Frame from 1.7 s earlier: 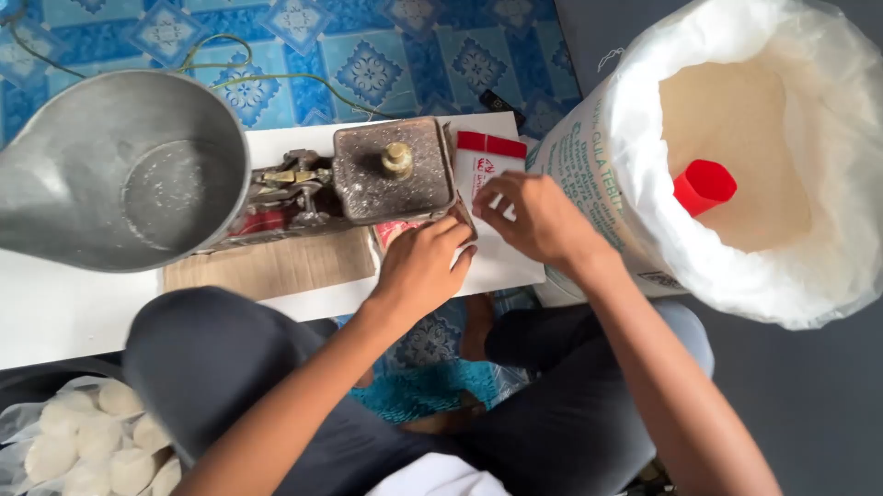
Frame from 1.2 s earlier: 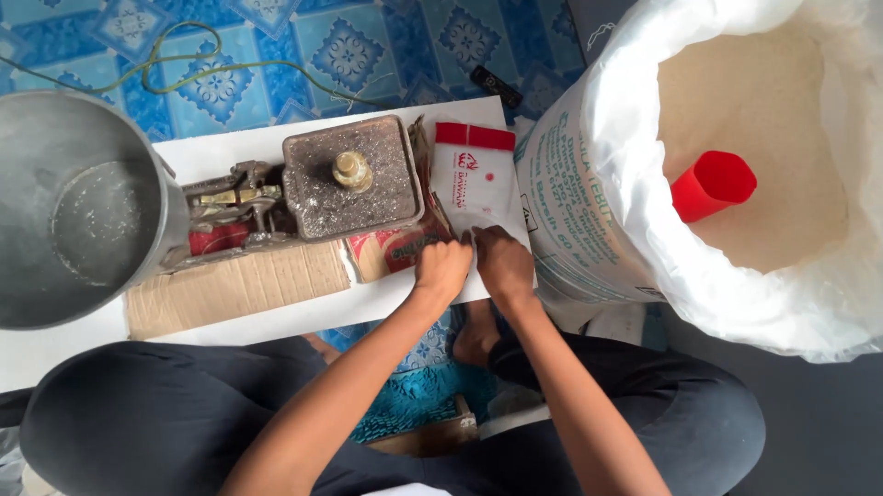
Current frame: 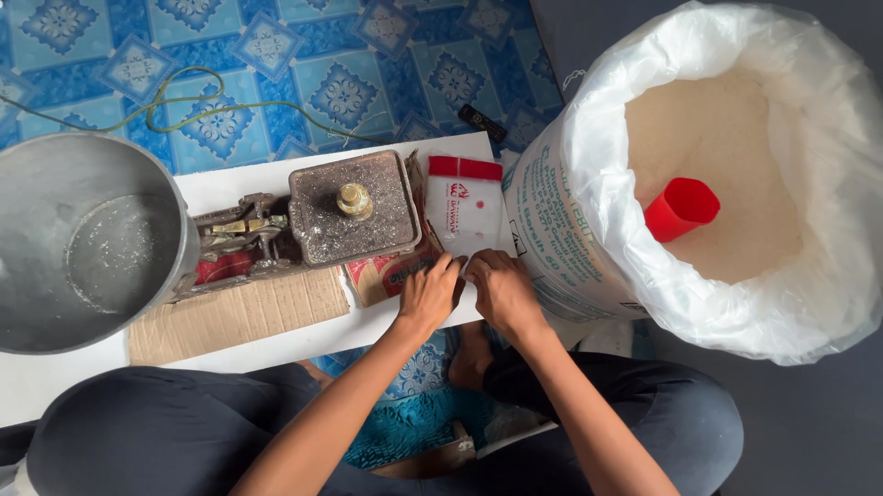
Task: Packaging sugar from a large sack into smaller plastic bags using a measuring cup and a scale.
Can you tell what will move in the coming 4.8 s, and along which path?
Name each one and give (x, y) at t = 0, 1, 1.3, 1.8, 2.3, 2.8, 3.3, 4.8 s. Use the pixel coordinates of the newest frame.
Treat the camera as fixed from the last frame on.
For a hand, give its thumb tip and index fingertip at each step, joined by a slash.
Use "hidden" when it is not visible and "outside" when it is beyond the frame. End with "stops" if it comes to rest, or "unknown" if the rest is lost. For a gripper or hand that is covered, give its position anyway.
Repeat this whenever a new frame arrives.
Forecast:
red plastic measuring cup: (680, 208) (680, 208) (680, 208) (680, 208) (680, 208) (680, 208) (612, 230) (763, 203)
small clear plastic bag: hidden (484, 227) (452, 240) (518, 236) (716, 144) (697, 151) (695, 151) (652, 163)
left hand: (443, 281)/(455, 267) (409, 302)/(406, 294) (387, 244)/(391, 223) (557, 183)/(536, 176) (662, 109)/(712, 119) (664, 133)/(691, 114) (666, 121)/(691, 108) (632, 142)/(653, 117)
right hand: (470, 279)/(471, 279) (631, 136)/(616, 93) (542, 195)/(523, 170) (513, 226)/(556, 198) (794, 141)/(809, 120) (736, 140)/(695, 176) (623, 228)/(627, 201) (798, 187)/(763, 183)

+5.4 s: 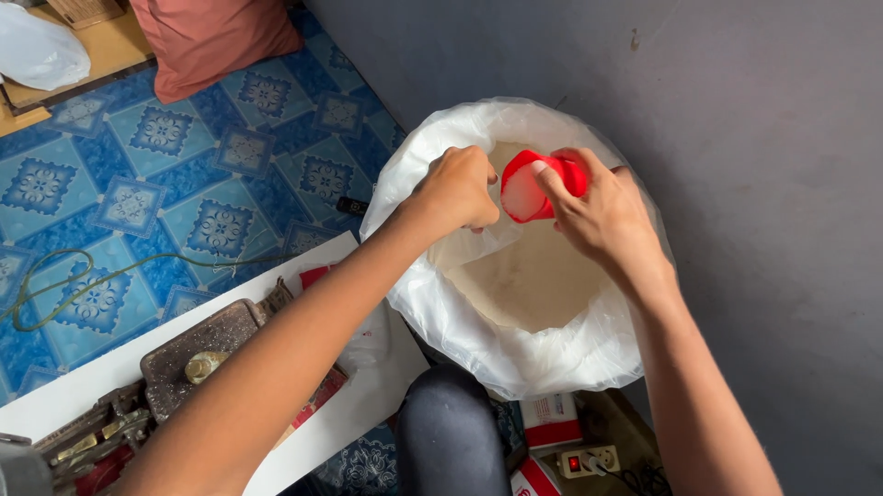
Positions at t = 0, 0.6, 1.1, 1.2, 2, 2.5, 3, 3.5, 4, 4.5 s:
red plastic measuring cup: (538, 186) (537, 182) (532, 171) (530, 167) (557, 179) (509, 270) (532, 251) (541, 239) (517, 265) (513, 269)
small clear plastic bag: (480, 231) (482, 237) (479, 238) (479, 238) (481, 214) (488, 216) (495, 228) (495, 209) (510, 200) (501, 195)
left hand: (472, 209)/(481, 180) (475, 208)/(472, 173) (485, 228)/(478, 176) (485, 223)/(479, 175) (476, 228)/(475, 174) (479, 215)/(482, 182) (472, 209)/(473, 197) (470, 189)/(480, 169) (507, 196)/(494, 175) (497, 176)/(501, 184)
right hand: (558, 205)/(539, 166) (514, 163)/(554, 155) (496, 166)/(541, 145) (497, 168)/(539, 143) (537, 171)/(601, 134) (496, 279)/(496, 219) (530, 276)/(532, 214) (532, 258)/(545, 198) (531, 289)/(552, 204) (486, 275)/(513, 267)

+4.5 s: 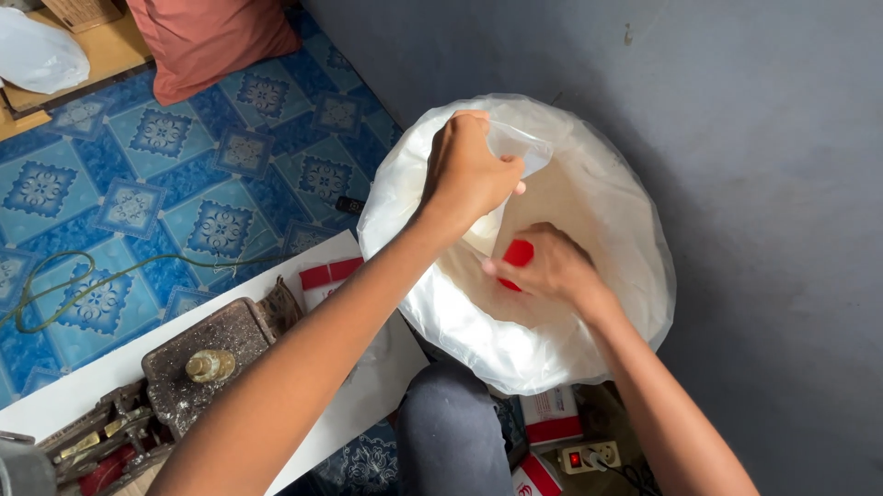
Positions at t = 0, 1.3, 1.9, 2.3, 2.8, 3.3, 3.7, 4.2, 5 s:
red plastic measuring cup: (516, 262) (512, 258) (525, 227) (518, 260) (555, 223) (555, 171) (544, 162) (541, 161) (525, 144)
small clear plastic bag: (504, 186) (506, 186) (503, 198) (491, 193) (484, 198) (476, 213) (477, 222) (483, 231) (481, 234)
left hand: (498, 167)/(503, 175) (511, 172)/(498, 154) (492, 201)/(498, 165) (476, 192)/(486, 155) (486, 202)/(476, 156) (477, 216)/(470, 167) (483, 218)/(475, 167) (493, 217)/(477, 171) (494, 229)/(487, 191)
right hand: (489, 267)/(516, 259) (510, 278)/(511, 236) (532, 246)/(540, 201) (512, 257)/(521, 243) (576, 211)/(568, 212) (574, 144)/(584, 159) (542, 139)/(579, 150) (525, 140)/(580, 149) (485, 145)/(568, 130)

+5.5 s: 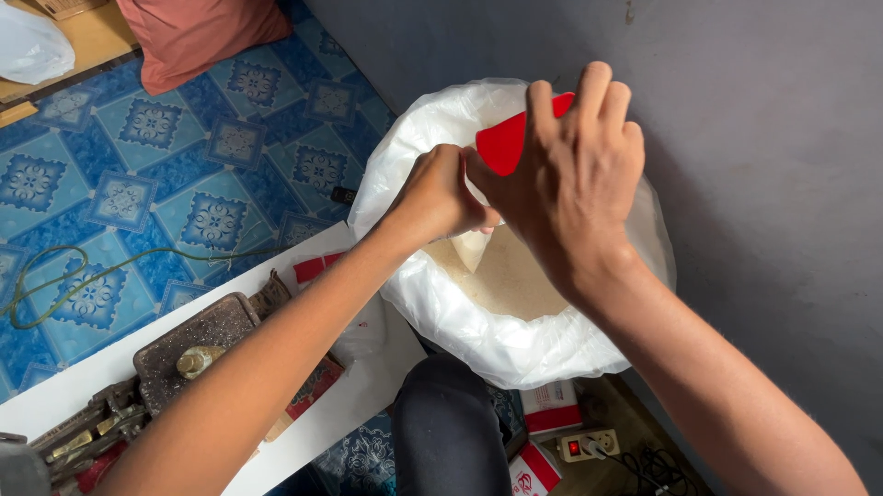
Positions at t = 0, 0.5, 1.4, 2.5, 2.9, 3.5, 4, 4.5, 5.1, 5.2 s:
red plastic measuring cup: (510, 139) (533, 236) (512, 258) (532, 156) (527, 151) (532, 147) (525, 248) (505, 252) stops
small clear plastic bag: (473, 238) (480, 206) (475, 196) (470, 232) (472, 233) (473, 226) (470, 208) (476, 220) (477, 210) (479, 206)
left hand: (484, 228)/(482, 195) (482, 223)/(472, 165) (480, 211)/(469, 151) (483, 216)/(472, 157) (488, 210)/(477, 167) (480, 224)/(471, 172) (474, 220)/(469, 163) (468, 210)/(480, 174) (457, 171)/(457, 161) (450, 169)/(456, 157)
right hand: (471, 142)/(552, 112) (524, 247)/(557, 204) (530, 251)/(521, 238) (516, 143)/(568, 143) (497, 164)/(566, 134) (507, 136)/(584, 110) (544, 235)/(549, 248) (517, 189)/(514, 190) (523, 201)/(520, 214) (524, 194)/(521, 207)

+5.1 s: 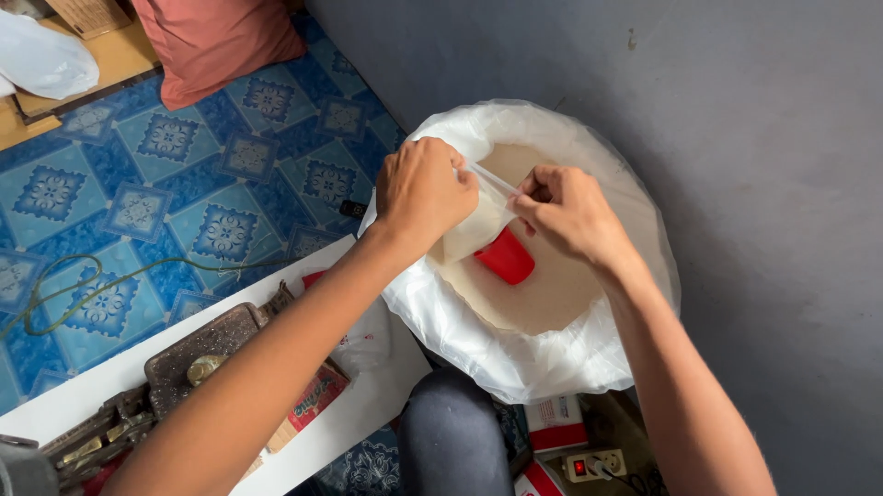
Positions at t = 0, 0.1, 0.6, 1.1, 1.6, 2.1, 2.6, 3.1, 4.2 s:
red plastic measuring cup: (506, 256) (506, 256) (496, 262) (514, 240) (522, 164) (513, 150) (516, 159) (527, 261) (508, 267)
left hand: (456, 178)/(457, 169) (450, 177)/(455, 166) (455, 191)/(462, 168) (454, 200)/(457, 166) (452, 213)/(455, 172) (456, 219)/(456, 180) (449, 217)/(455, 170) (451, 202)/(451, 165) (465, 183)/(479, 169)
right hand: (521, 206)/(519, 219) (522, 200)/(520, 212) (471, 241)/(511, 244) (522, 226)/(530, 215) (518, 156)/(540, 124) (485, 176)/(513, 117) (507, 153)/(536, 125) (547, 240)/(545, 246) (544, 188)/(539, 188)

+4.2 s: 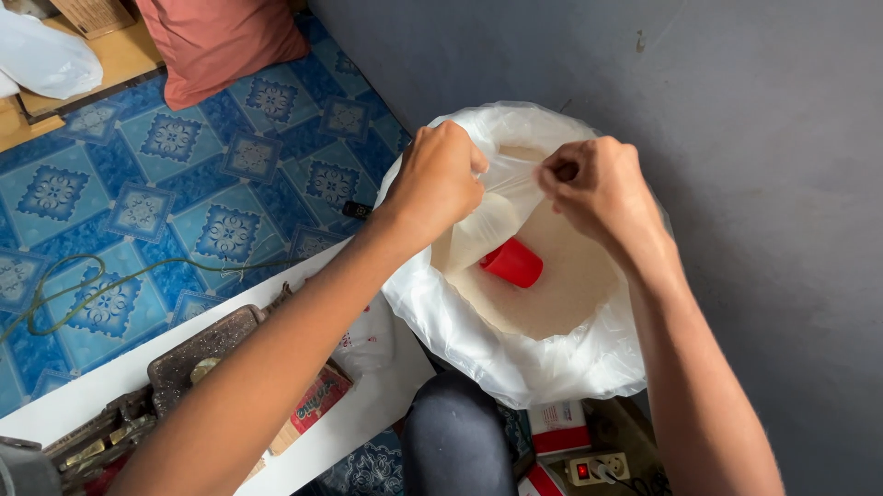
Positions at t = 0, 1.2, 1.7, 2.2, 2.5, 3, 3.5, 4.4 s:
small clear plastic bag: (494, 209) (503, 160) (517, 157) (511, 164) (511, 190) (510, 184) (425, 199) outside
left hand: (469, 177)/(483, 164) (481, 242)/(477, 226) (478, 245)/(465, 244) (447, 166)/(454, 161) (532, 129)/(469, 114) (465, 151)/(492, 155) (364, 166)/(381, 145) outside
right hand: (548, 182)/(544, 182) (561, 97)/(559, 115) (579, 98)/(580, 114) (563, 115)/(560, 129) (558, 134)/(556, 151) (567, 146)/(565, 160) (474, 146)/(477, 165) outside

